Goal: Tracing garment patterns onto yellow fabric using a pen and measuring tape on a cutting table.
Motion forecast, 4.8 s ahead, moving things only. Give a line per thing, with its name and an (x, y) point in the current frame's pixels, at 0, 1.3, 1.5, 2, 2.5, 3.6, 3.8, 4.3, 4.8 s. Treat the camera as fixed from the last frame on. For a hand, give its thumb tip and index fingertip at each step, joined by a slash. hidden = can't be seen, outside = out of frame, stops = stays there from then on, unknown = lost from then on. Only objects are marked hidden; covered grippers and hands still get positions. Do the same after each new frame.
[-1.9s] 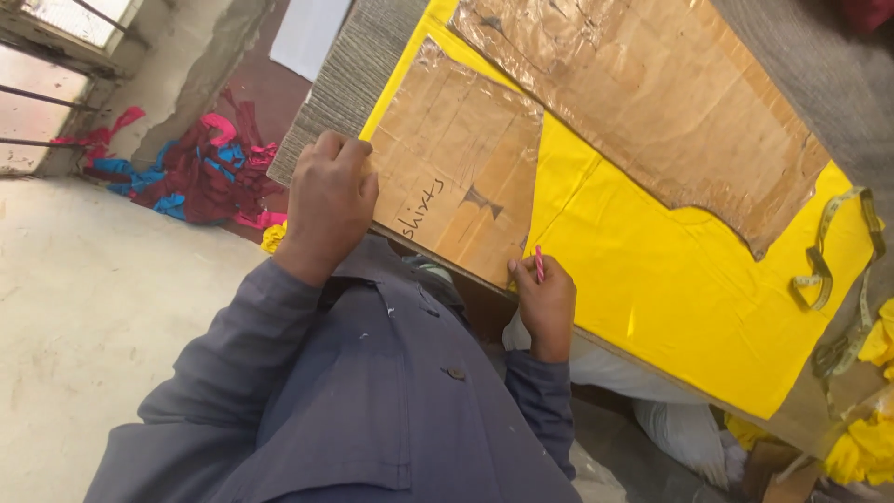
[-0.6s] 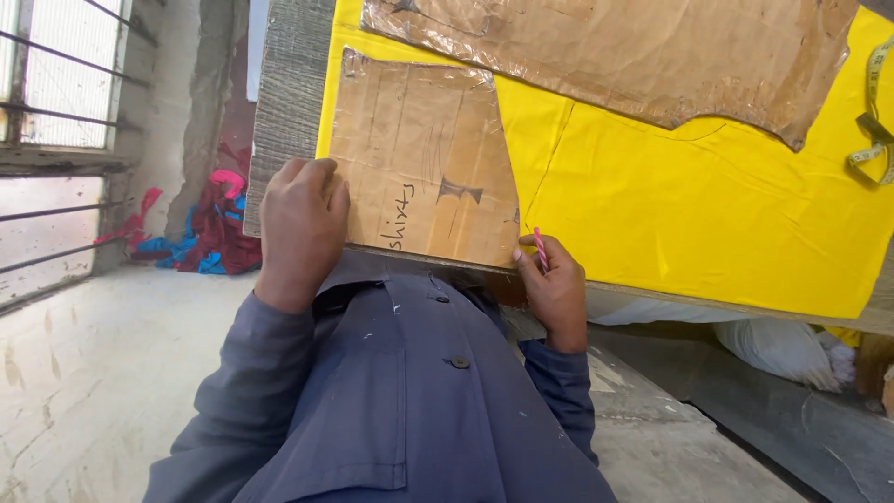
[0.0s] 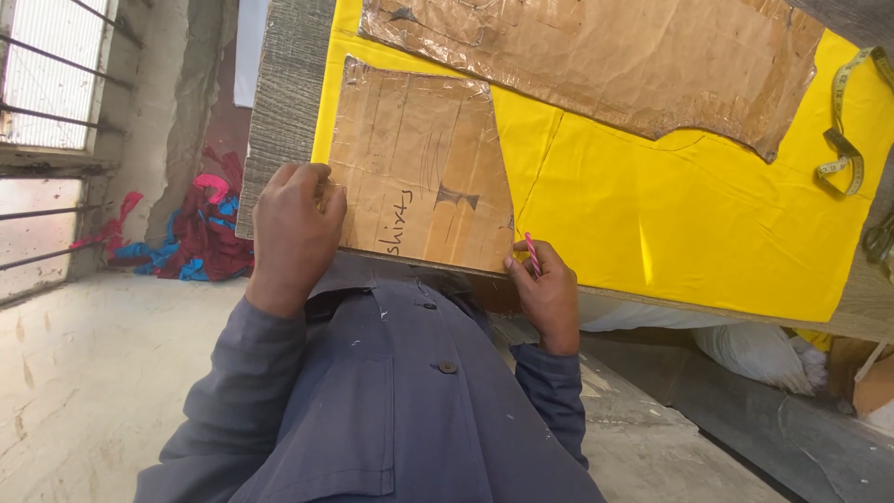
small cardboard sleeve pattern marked 'shirts': (419, 168) (401, 176) stops
pink striped pen: (532, 254) (527, 131) (522, 124) (529, 149) (541, 228) (539, 310) (543, 294) (512, 107) (470, 97)
left hand: (338, 189)/(327, 172) (491, 161)/(483, 100) (485, 163)/(481, 107) (478, 219)/(487, 117) (478, 224)/(488, 150) (494, 245)/(501, 159) (490, 220)/(487, 137) (486, 200)/(473, 111) (474, 208)/(460, 128)
right hand: (509, 256)/(515, 244) (511, 114)/(505, 106) (507, 110)/(500, 101) (505, 142)/(500, 136) (517, 212)/(512, 204) (514, 287)/(506, 284) (514, 265)/(510, 260) (487, 100)/(481, 99) (455, 93)/(456, 96)

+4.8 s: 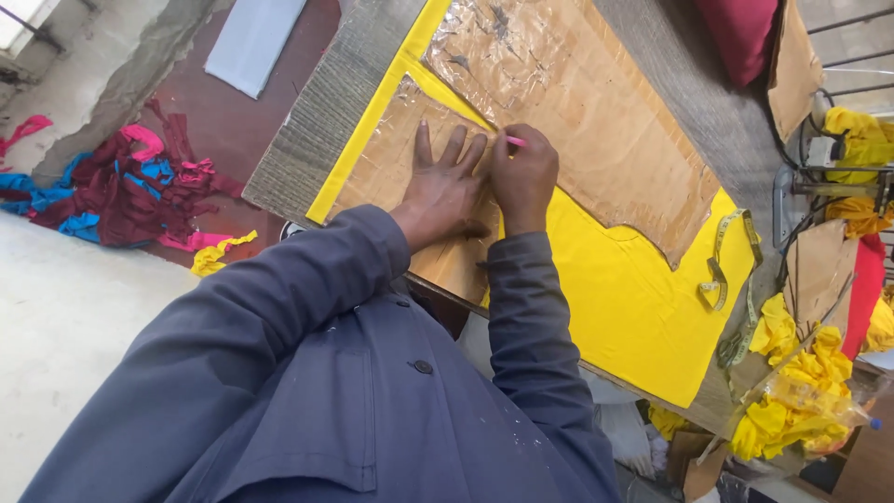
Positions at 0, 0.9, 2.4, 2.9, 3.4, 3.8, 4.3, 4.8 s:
pink striped pen: (511, 140) (535, 138) (420, 46) (422, 103) (428, 108) (420, 101) (402, 148) (388, 188)
left hand: (486, 234)/(494, 162) (474, 195)/(469, 147) (476, 203)/(455, 135) (465, 196)/(451, 140) (459, 193)/(449, 136) (459, 186)/(448, 129) (386, 180)/(374, 140) (465, 184)/(451, 126)
right hand: (501, 133)/(499, 135) (516, 130)/(512, 131) (396, 59)/(399, 65) (398, 93)/(391, 86) (400, 103)/(399, 94) (394, 101)/(389, 92) (367, 142)/(363, 135) (348, 162)/(346, 166)

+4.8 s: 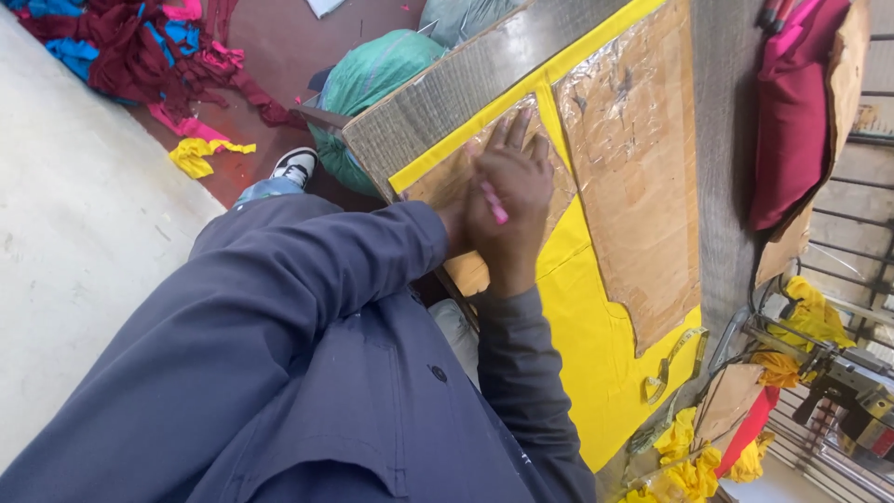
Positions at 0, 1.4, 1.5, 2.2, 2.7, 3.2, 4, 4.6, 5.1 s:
small cardboard sleeve pattern marked 'shirts': (468, 198) (468, 198) (468, 198) (468, 198) (468, 198) (516, 213) (575, 305) (580, 338) (587, 330)
pink striped pen: (493, 201) (471, 225) (459, 241) (458, 233) (507, 241) (583, 314) (593, 388) (600, 442) (675, 465)
left hand: (535, 219)/(550, 163) (537, 225)/(550, 168) (538, 228)/(552, 171) (541, 224)/(552, 171) (546, 230)/(557, 176) (491, 196)/(493, 153) (520, 311)/(511, 287) (601, 394)/(588, 368) (624, 392)/(645, 400)
right hand: (467, 160)/(463, 162) (445, 195)/(443, 191) (432, 210)/(429, 202) (428, 209)/(424, 199) (478, 220)/(469, 220) (566, 299)/(558, 291) (584, 363)/(586, 350) (605, 424)/(599, 402) (680, 456)/(665, 438)

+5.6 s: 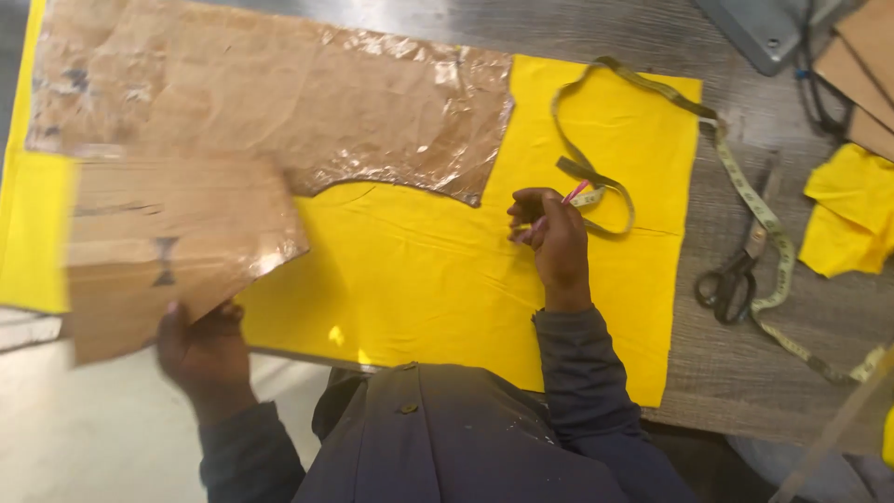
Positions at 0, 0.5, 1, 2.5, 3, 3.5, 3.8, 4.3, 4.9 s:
small cardboard sleeve pattern marked 'shirts': (175, 249) (234, 251) stops
pink striped pen: (559, 207) (502, 192) (469, 193) (476, 197) (505, 196) (499, 189) (509, 151) (518, 131) (496, 153)
left hand: (182, 305)/(167, 289) (359, 265)/(372, 294) (424, 172)/(428, 168) (439, 186)/(411, 157) (454, 192)/(413, 157) (462, 190)/(461, 151) (465, 193)/(484, 161) (467, 196)/(484, 158) (475, 195)/(494, 148)
right hand: (545, 196)/(514, 199) (475, 187)/(470, 186) (444, 192)/(441, 188) (450, 196)/(448, 196) (483, 187)/(478, 195) (482, 186)/(480, 195) (485, 160)/(486, 172) (493, 143)/(494, 158) (478, 160)/(480, 171)

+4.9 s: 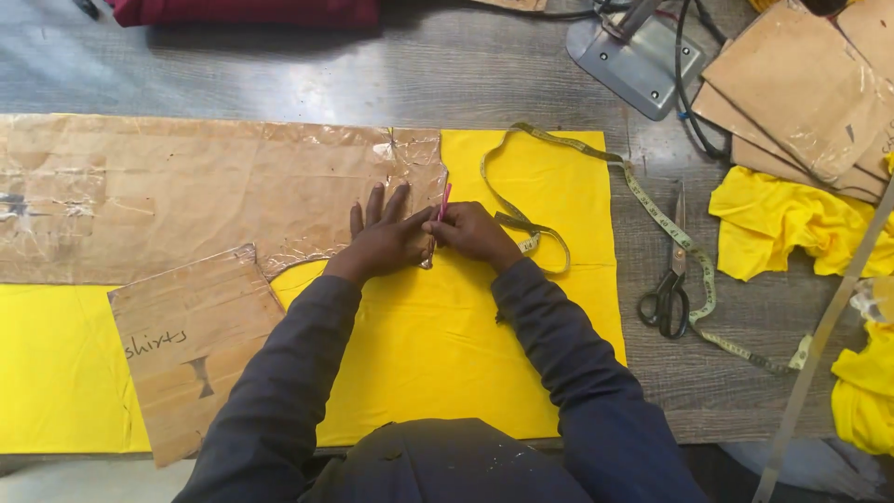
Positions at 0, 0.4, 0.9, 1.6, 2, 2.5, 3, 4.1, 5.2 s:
pink striped pen: (441, 214) (442, 220) (442, 215) (458, 178) (458, 159) (466, 150) (468, 139) (436, 101) (461, 79)
left hand: (429, 253)/(439, 208) (430, 254)/(440, 209) (430, 253)/(441, 208) (431, 254)/(439, 209) (436, 252)/(444, 208) (437, 249)/(447, 212) (437, 209)/(447, 180) (433, 208)/(436, 166) (435, 204)/(431, 148)
right hand: (426, 222)/(430, 231) (426, 232)/(430, 243) (428, 221)/(434, 233) (440, 193)/(443, 203) (444, 174)/(447, 182) (449, 159)/(453, 171) (450, 146)/(454, 163) (426, 118)/(432, 135) (445, 86)/(443, 102)

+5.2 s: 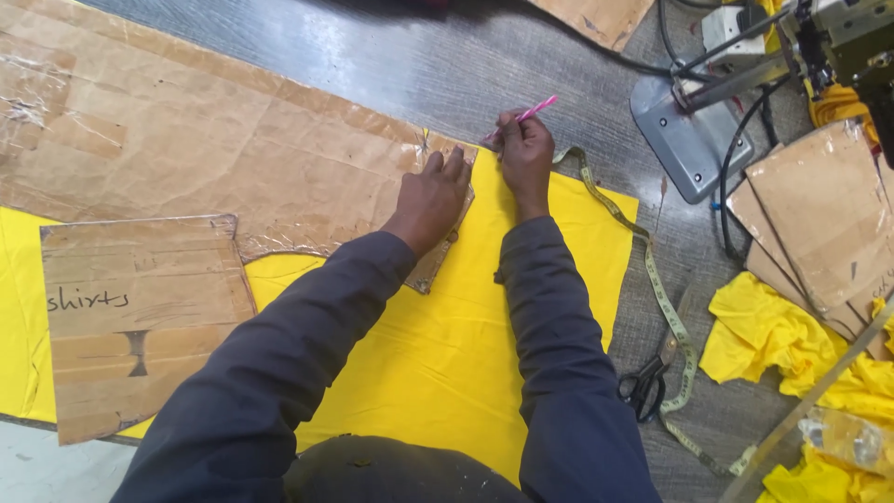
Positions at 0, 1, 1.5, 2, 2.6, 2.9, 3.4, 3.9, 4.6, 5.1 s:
long taped brown paper body pattern: (217, 142) (217, 142) (217, 142) (217, 142) (217, 142) (181, 128) (12, 6) (113, 53) (220, 103) (270, 169)
pink striped pen: (525, 115) (462, 105) (455, 107) (480, 221) (490, 384) (486, 386) (480, 371) (480, 366) (459, 398) (473, 379)
left hand: (453, 233)/(467, 172) (453, 236)/(445, 182) (451, 238)/(442, 180) (443, 263)/(433, 231) (445, 284)/(438, 243) (437, 267)/(431, 255) outside unknown
right hand: (506, 116)/(497, 131) (441, 109)/(432, 119) (440, 110)/(433, 122) (505, 193)/(493, 200) (475, 378)/(460, 379) (472, 380)/(458, 381) (465, 367)/(450, 367) (467, 363)/(451, 362) (439, 405)/(415, 393) (439, 377)/(439, 344)

